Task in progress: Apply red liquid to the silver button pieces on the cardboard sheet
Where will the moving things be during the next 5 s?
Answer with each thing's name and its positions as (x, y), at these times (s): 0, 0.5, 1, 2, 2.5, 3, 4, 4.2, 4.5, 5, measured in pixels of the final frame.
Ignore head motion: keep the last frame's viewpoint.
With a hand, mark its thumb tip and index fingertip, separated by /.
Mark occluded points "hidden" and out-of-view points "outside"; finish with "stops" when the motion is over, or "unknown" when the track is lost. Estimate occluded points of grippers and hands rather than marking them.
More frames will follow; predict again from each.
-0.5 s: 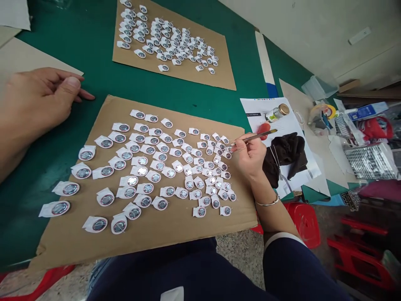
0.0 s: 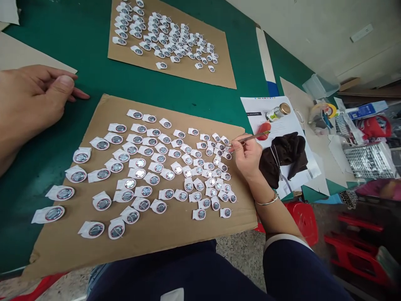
thin metal applicator tool: (249, 138) (255, 136) (238, 140) (257, 143) hidden hidden (167, 100) (136, 105) (121, 107) (122, 108)
right hand: (235, 142)/(235, 143) (238, 140)/(237, 140) (221, 146)/(222, 145) (235, 144)/(234, 145) unknown

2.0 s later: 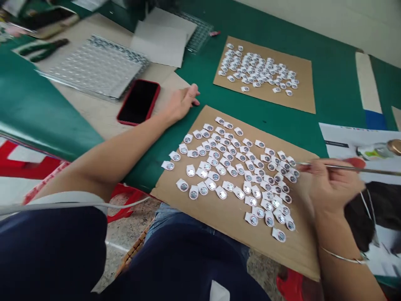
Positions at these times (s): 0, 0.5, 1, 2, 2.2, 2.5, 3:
thin metal applicator tool: (345, 168) hidden hidden (265, 109) (239, 109) (227, 110) (227, 111)
left hand: (195, 87)/(199, 96) (198, 103)/(199, 98) (198, 103)/(199, 97) (198, 108)/(202, 107) stops

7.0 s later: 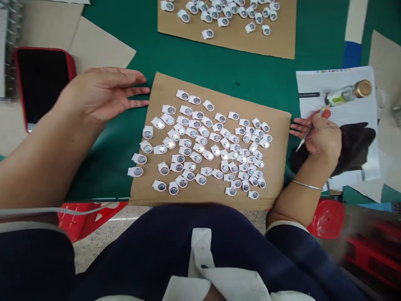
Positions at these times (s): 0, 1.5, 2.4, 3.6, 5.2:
thin metal applicator tool: (310, 130) (307, 127) (307, 125) (311, 126) (303, 161)
left hand: (146, 81)/(147, 80) (139, 75)/(149, 77) (144, 77)/(150, 77) (127, 74)/(139, 68) unknown
right hand: (312, 110)/(307, 123) (314, 113)/(305, 121) (317, 110)/(307, 120) (324, 109)/(311, 121) (303, 162)/(296, 160)

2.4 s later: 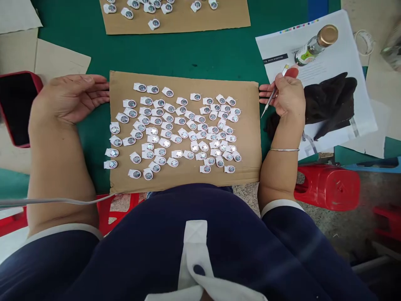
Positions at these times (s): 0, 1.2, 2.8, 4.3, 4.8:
cardboard sheet with silver button pieces: (186, 134) (180, 131) hidden hidden (177, 137)
thin metal applicator tool: (274, 92) (276, 91) (256, 125) (258, 111) (284, 111)
left hand: (97, 81)/(104, 80) (80, 81)/(91, 73) unknown
right hand: (280, 73)/(271, 86) (283, 70)/(274, 86) (256, 125)/(251, 126) (256, 110)/(249, 115) (280, 108)/(271, 108)

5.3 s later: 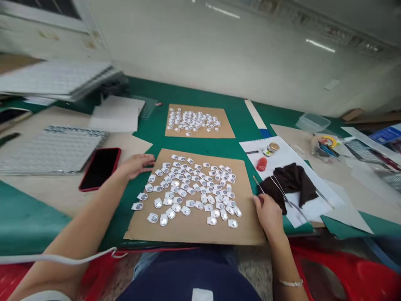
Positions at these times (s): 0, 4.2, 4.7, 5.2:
cardboard sheet with silver button pieces: (195, 194) (198, 122) (200, 129) (200, 129)
right hand: (256, 195)/(259, 195) (227, 118)/(228, 120) unknown

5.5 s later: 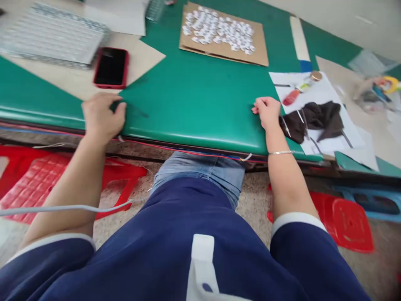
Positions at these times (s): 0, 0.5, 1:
left hand: (127, 104)/(124, 97) (124, 102)/(123, 96) (135, 115)/(130, 104)
right hand: (258, 101)/(254, 102) (252, 100)/(249, 104) (242, 109)/(241, 110)

